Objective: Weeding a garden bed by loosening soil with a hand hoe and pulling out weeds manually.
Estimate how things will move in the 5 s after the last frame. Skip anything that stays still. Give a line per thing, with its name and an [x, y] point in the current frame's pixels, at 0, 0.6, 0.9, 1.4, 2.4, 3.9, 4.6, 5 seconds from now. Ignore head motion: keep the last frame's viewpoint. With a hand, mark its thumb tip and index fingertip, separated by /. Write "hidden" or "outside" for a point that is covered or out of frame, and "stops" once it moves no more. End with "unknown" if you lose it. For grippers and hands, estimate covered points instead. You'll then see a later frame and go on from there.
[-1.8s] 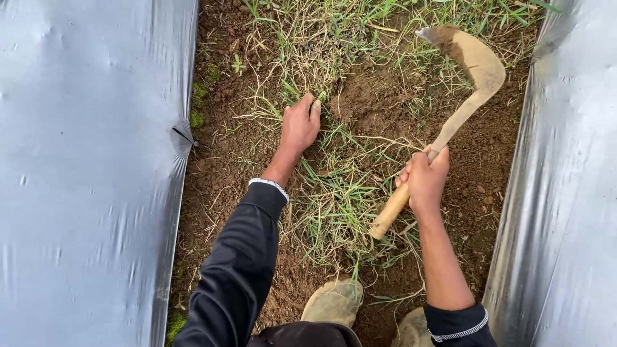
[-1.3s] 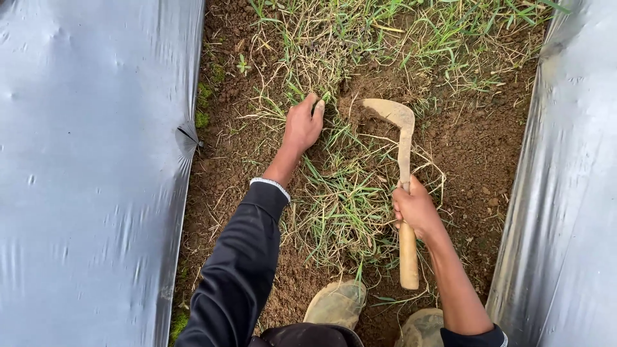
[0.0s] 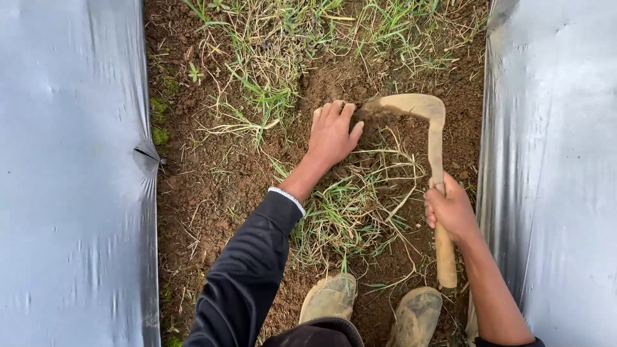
curved hand hoe with wooden handle: [438, 176] [459, 137] [431, 66] [382, 71] [385, 104] [378, 123] [371, 142] [381, 160]
tuft of grass with pale stems: [264, 103] [264, 103] [264, 103] [259, 115] [279, 100] [278, 110] [280, 113] [274, 129]
left hand: [362, 127]/[354, 110] [350, 179]/[347, 167] [359, 159]/[353, 138] [296, 97]/[282, 90] [291, 108]/[289, 117] [289, 117]/[290, 124] [287, 121]/[289, 130] [288, 136]/[290, 147]
right hand: [429, 195]/[423, 181] [441, 154]/[443, 150] [419, 87]/[422, 92] [372, 96]/[370, 89] [379, 134]/[373, 126] [372, 146]/[369, 139] [367, 163]/[363, 156] [384, 180]/[377, 168]

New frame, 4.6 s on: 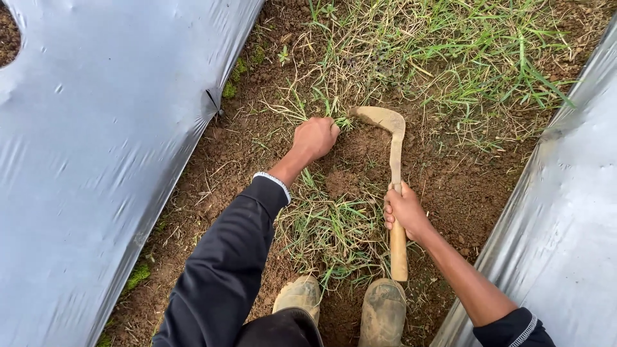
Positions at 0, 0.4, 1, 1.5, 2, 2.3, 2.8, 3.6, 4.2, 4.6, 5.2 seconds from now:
curved hand hoe with wooden handle: [396, 180] [398, 200] [424, 159] [412, 162] [412, 168] [427, 160] [439, 155] [395, 135] [378, 161] [392, 162] [377, 142]
tuft of grass with pale stems: [335, 119] [326, 128] [302, 118] [306, 108] [333, 133] [338, 142] [350, 181] hidden hidden hidden hidden
left hand: [333, 129]/[329, 137] [329, 141]/[324, 151] [319, 134]/[293, 119] [315, 119]/[305, 109] [343, 149]/[340, 159] [332, 164]/[334, 142] [348, 190]/[349, 171] [317, 99]/[304, 92] [320, 100]/[301, 106] [302, 110]/[299, 115] [303, 116]/[301, 120]
right hand: [385, 196]/[383, 190] [393, 218]/[390, 205] [408, 180]/[408, 174] [398, 177]/[397, 172] [398, 183]/[398, 179] [410, 176]/[410, 171] [426, 170]/[424, 167] [386, 140]/[383, 137] [371, 166]/[368, 162] [385, 171]/[381, 169] [368, 150]/[364, 149]

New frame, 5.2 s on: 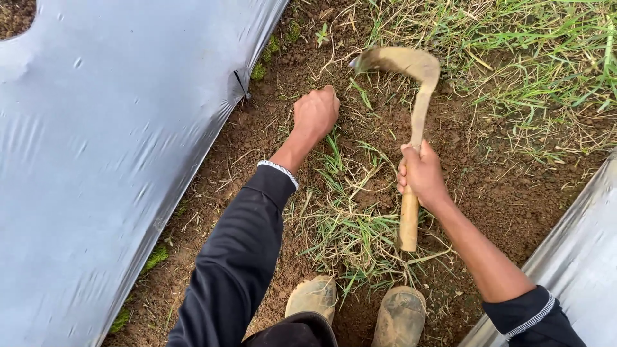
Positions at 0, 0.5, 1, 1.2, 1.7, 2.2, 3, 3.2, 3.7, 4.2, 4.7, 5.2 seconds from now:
curved hand hoe with wooden handle: [416, 140] [405, 167] [434, 185] [459, 155] [448, 154] [443, 193] [460, 141] [463, 136] [431, 160] [431, 203] [513, 184] [551, 188]
left hand: [334, 102]/[331, 106] [330, 129]/[328, 132] [348, 151]/[342, 123] [344, 162]/[344, 156] [347, 160]/[340, 153] [354, 157]/[354, 137] [383, 107]/[362, 78] [364, 96]/[350, 95] [354, 101]/[354, 106] [357, 124]/[356, 122] [381, 178]/[391, 165] [391, 182]/[403, 164]
right hand: [405, 149]/[400, 147] [400, 177]/[399, 167] [427, 198]/[425, 201] [446, 170]/[441, 163] [432, 165]/[426, 161] [442, 211]/[440, 192] [444, 153]/[440, 147] [446, 149]/[442, 148] [425, 170]/[419, 166] [430, 217]/[428, 198] [491, 199]/[491, 196] [529, 189]/[527, 191]

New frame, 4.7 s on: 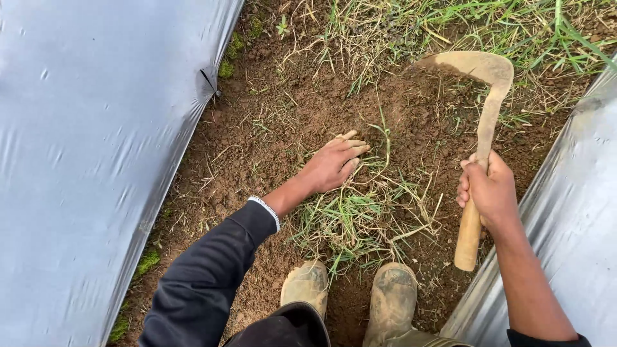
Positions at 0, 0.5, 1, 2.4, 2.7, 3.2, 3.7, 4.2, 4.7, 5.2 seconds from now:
curved hand hoe with wooden handle: [483, 150] [522, 151] [498, 149] [485, 146] [479, 162] [478, 149] [478, 148] [475, 161] [471, 152] [468, 154]
left hand: [359, 161]/[369, 148] [368, 162]/[379, 145] [463, 133]/[494, 115] [453, 86]/[445, 91] [453, 89]/[447, 86] [440, 91]/[429, 84] [434, 95]/[419, 95] [438, 90]/[420, 97] [427, 87]/[419, 84] [422, 87]/[417, 98]
right hand: [465, 167]/[464, 165] [502, 155]/[500, 157] [477, 153]/[476, 152] [469, 150]/[468, 149] [465, 165]/[462, 163] [465, 149]/[462, 148] [466, 149]/[461, 147] [460, 165]/[455, 162] [457, 152]/[454, 149] [455, 156]/[452, 155]

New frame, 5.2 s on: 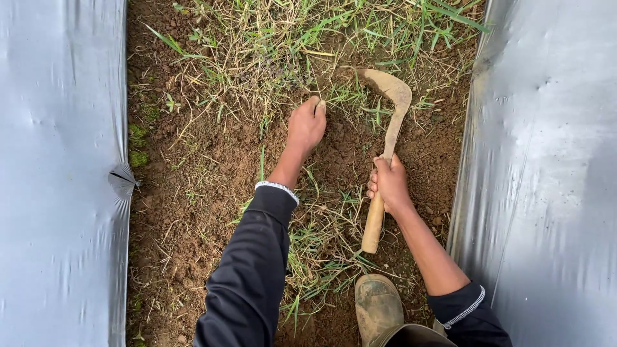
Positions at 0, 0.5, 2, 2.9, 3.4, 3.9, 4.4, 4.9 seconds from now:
curved hand hoe with wooden handle: [389, 153] [392, 148] [375, 147] [376, 187] [472, 122] [498, 155] [427, 186] [404, 211]
left hand: [324, 106]/[326, 116] [323, 106]/[323, 117] [320, 104]/[321, 117] [326, 111]/[323, 98] [414, 176]/[423, 160] [411, 111]/[413, 109] [386, 118]/[392, 117] [392, 110]/[391, 80]
right hand: [377, 160]/[375, 159] [380, 154]/[378, 152] [365, 155]/[362, 153] [365, 196]/[362, 197] [450, 134]/[450, 134] [478, 165]/[472, 166] [410, 189]/[410, 182] [385, 213]/[386, 212]

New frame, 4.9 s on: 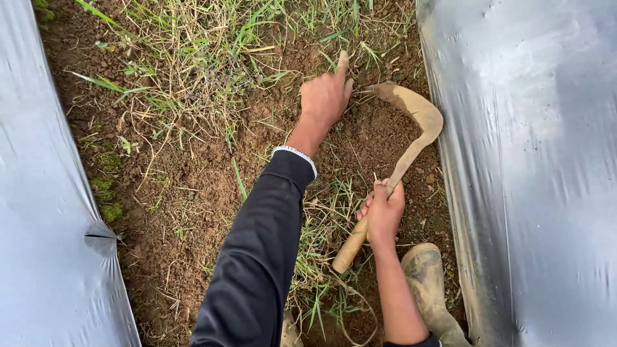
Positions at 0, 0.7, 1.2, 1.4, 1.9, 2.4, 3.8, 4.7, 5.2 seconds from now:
curved hand hoe with wooden handle: [395, 177] [378, 153] [383, 133] [380, 157] [404, 130] [371, 168] [378, 161] [366, 174] [363, 162]
left hand: [353, 83]/[342, 54] [334, 85]/[332, 93] [334, 91]/[331, 100] [336, 94]/[330, 102] [333, 97]/[327, 108] [329, 103]/[321, 117] [299, 104]/[292, 93] [300, 89]/[283, 64] [318, 101]/[318, 72]
right hand: [377, 186]/[378, 185] [364, 162]/[361, 157] [369, 140]/[367, 134] [366, 167]/[364, 161] [388, 142]/[388, 133] [358, 176]/[355, 175] [362, 174]/[359, 171] [356, 177]/[352, 177] [353, 167]/[351, 164]

